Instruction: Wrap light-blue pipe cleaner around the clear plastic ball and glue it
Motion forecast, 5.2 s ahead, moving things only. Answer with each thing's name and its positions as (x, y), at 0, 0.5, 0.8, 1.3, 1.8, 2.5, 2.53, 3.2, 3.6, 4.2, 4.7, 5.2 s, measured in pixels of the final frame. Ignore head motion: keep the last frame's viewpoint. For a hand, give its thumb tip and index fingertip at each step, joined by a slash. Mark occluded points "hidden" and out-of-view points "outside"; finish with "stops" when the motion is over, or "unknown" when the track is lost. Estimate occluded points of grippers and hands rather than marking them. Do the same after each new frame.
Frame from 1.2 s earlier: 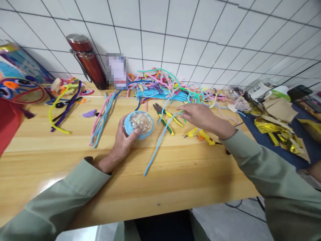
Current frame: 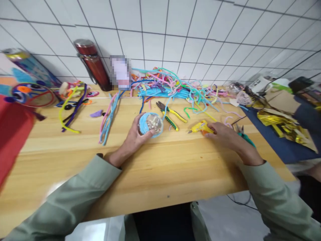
yellow hot glue gun: (202, 127) (204, 116) (202, 111) (180, 133) (177, 137) stops
left hand: (154, 131)/(145, 115) (158, 137)/(147, 114) (158, 137)/(147, 114) (158, 135)/(145, 112) (159, 135)/(145, 112) (161, 137)/(148, 113) stops
right hand: (206, 133)/(208, 133) (209, 123)/(208, 120) (196, 123)/(196, 118) (178, 137)/(176, 132) (176, 139)/(171, 135) stops

